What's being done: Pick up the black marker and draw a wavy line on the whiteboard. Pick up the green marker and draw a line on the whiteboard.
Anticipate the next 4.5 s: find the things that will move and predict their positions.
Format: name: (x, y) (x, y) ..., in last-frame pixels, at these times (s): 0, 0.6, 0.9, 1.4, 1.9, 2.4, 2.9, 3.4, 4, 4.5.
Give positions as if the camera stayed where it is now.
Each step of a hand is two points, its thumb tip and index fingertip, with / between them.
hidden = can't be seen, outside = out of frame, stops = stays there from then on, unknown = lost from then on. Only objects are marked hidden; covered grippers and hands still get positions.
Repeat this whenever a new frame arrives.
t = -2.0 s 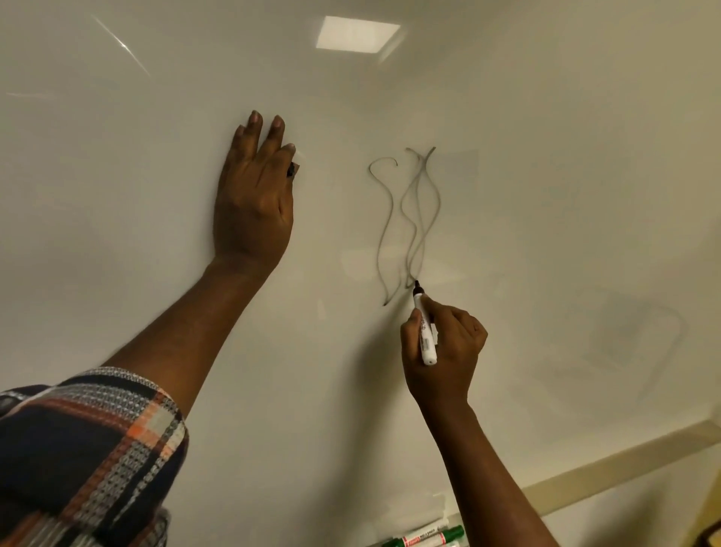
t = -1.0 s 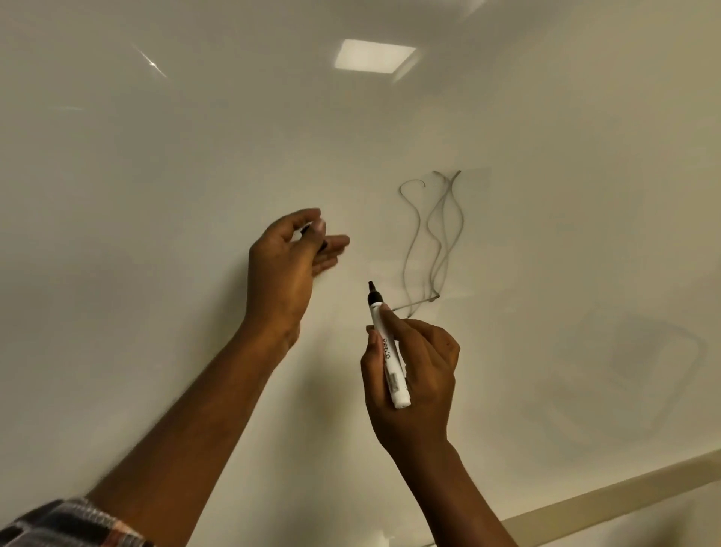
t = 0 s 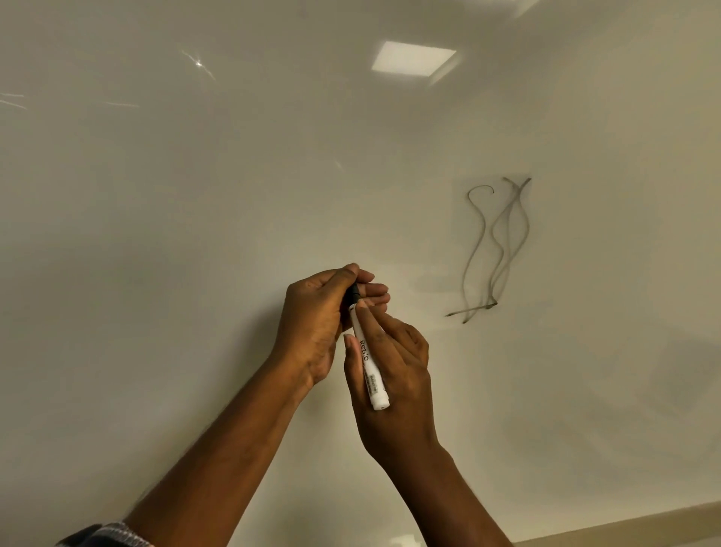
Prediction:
black marker with white barrel: (367, 350) (276, 382) (176, 435) outside outside outside outside stops
green marker with white barrel: hidden outside outside outside outside outside outside outside (272, 508) (322, 427)
left hand: (351, 272)/(370, 282) (268, 305)/(289, 310) (181, 362)/(201, 372) (72, 508)/(87, 513) outside outside outside outside (275, 488)/(284, 495) (317, 399)/(330, 402)
right hand: (349, 342)/(356, 308) (275, 366)/(275, 331) (197, 423)/(221, 401) outside/(141, 533) outside outside outside outside (280, 512)/(287, 491) (321, 419)/(324, 411)

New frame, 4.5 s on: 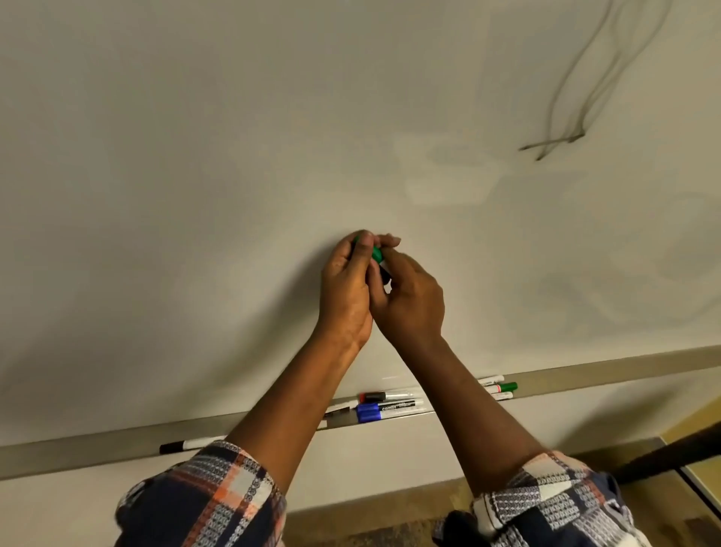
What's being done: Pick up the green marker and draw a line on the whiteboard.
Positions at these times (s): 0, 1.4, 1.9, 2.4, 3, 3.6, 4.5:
green marker with white barrel: (381, 262) (545, 45) (600, 10) (556, 103) (565, 144) (533, 137) (635, 101)
left hand: (369, 239)/(385, 240) outside outside outside outside outside outside/(633, 1)
right hand: (373, 259)/(373, 253) (512, 64)/(558, 11) outside (534, 79)/(528, 97) (539, 128)/(530, 137) (511, 123)/(502, 133) (604, 88)/(625, 42)

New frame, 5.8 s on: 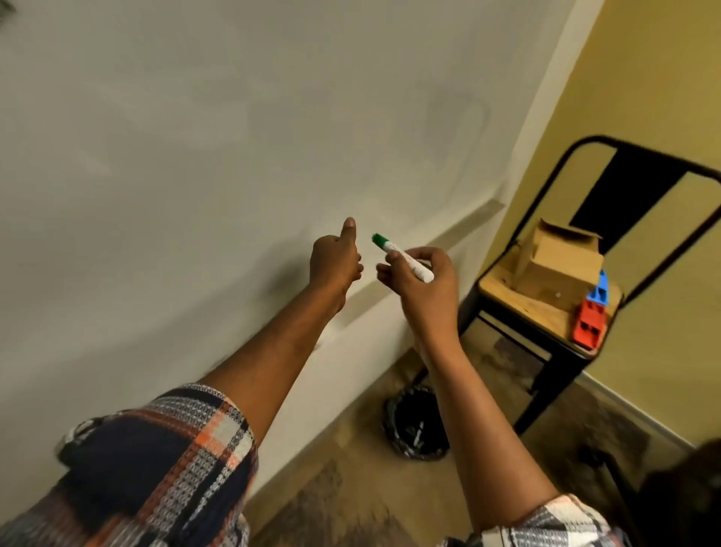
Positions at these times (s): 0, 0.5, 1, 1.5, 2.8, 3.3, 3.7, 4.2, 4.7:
green marker with white barrel: (402, 257) (456, 366) (419, 407) hidden hidden hidden hidden hidden hidden
left hand: (347, 221)/(361, 249) (402, 338)/(389, 357) (394, 352)/(383, 372) (359, 340)/(351, 363) outside outside outside outside unknown
right hand: (394, 251)/(402, 254) (453, 373)/(454, 376) (457, 387)/(458, 390) (392, 339)/(397, 338) outside outside outside outside unknown

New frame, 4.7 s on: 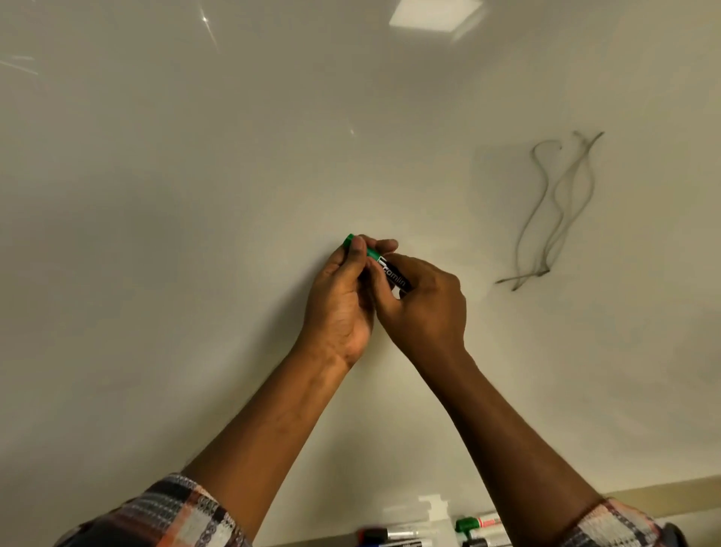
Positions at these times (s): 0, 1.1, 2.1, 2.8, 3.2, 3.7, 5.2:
green marker with black label: (385, 268) (503, 165) (540, 201) (546, 224) (521, 223) (528, 212) (525, 311)
left hand: (364, 237)/(384, 240) (505, 109)/(520, 127) (539, 134)/(553, 152) (500, 106)/(493, 97) (486, 129)/(474, 104) (474, 140)/(470, 115) (478, 147)/(474, 117)
right hand: (374, 255)/(375, 259) (507, 132)/(499, 199) (538, 170)/(515, 207) (549, 227)/(546, 206) (522, 247)/(520, 194) (526, 196)/(537, 166) (528, 298)/(516, 285)

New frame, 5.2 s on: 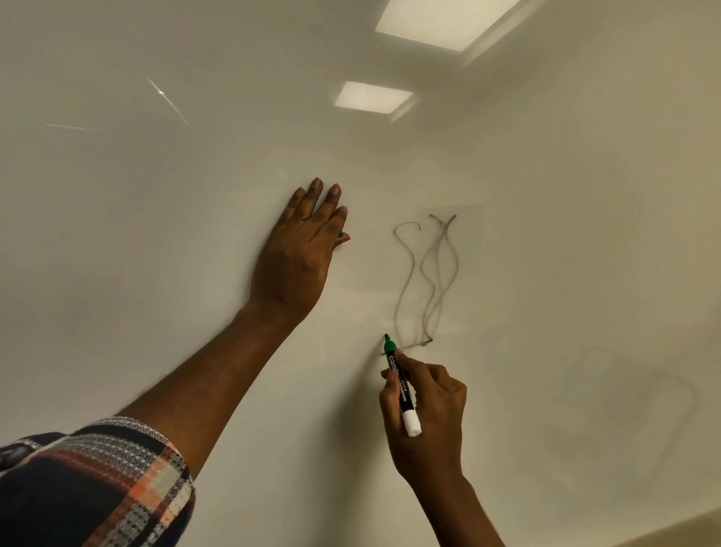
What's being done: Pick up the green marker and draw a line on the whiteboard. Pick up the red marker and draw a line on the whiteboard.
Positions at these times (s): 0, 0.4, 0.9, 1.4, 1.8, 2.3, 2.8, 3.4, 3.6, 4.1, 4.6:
green marker with black label: (401, 386) (423, 388) (447, 398) (533, 480) outside outside outside hidden hidden hidden hidden
left hand: (339, 227)/(335, 200) (364, 261)/(370, 253) (417, 319)/(436, 321) (518, 421)/(532, 420) outside outside outside outside outside outside outside
right hand: (396, 375)/(392, 358) (406, 384)/(416, 360) (439, 403)/(444, 371) (532, 478)/(538, 445) outside outside outside outside outside outside outside

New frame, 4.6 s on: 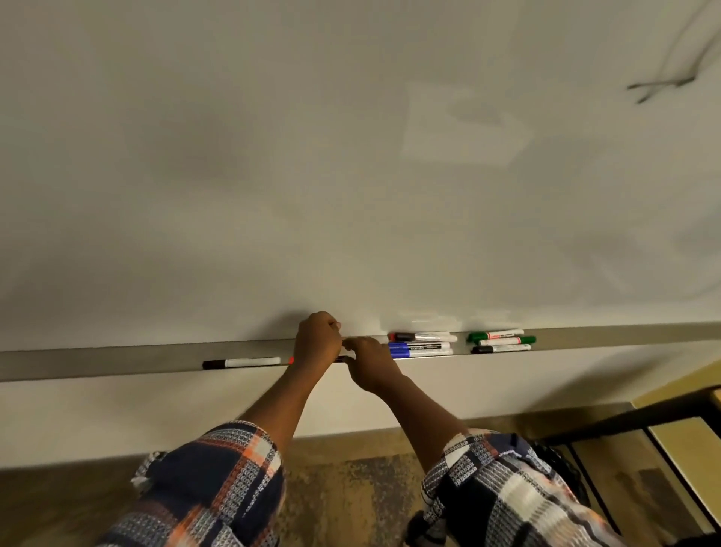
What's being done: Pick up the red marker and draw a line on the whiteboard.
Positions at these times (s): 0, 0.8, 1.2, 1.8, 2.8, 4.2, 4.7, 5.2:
red marker: (337, 359) (334, 339) (372, 294) (494, 143) outside outside (661, 89) outside
left hand: (329, 323)/(332, 327) (304, 321)/(304, 335) (353, 277)/(363, 282) (474, 91)/(493, 97) outside outside stops
right hand: (345, 355)/(341, 341) (359, 343)/(346, 333) (380, 300)/(372, 284) (484, 117)/(492, 163) outside outside (664, 57)/(668, 38) outside

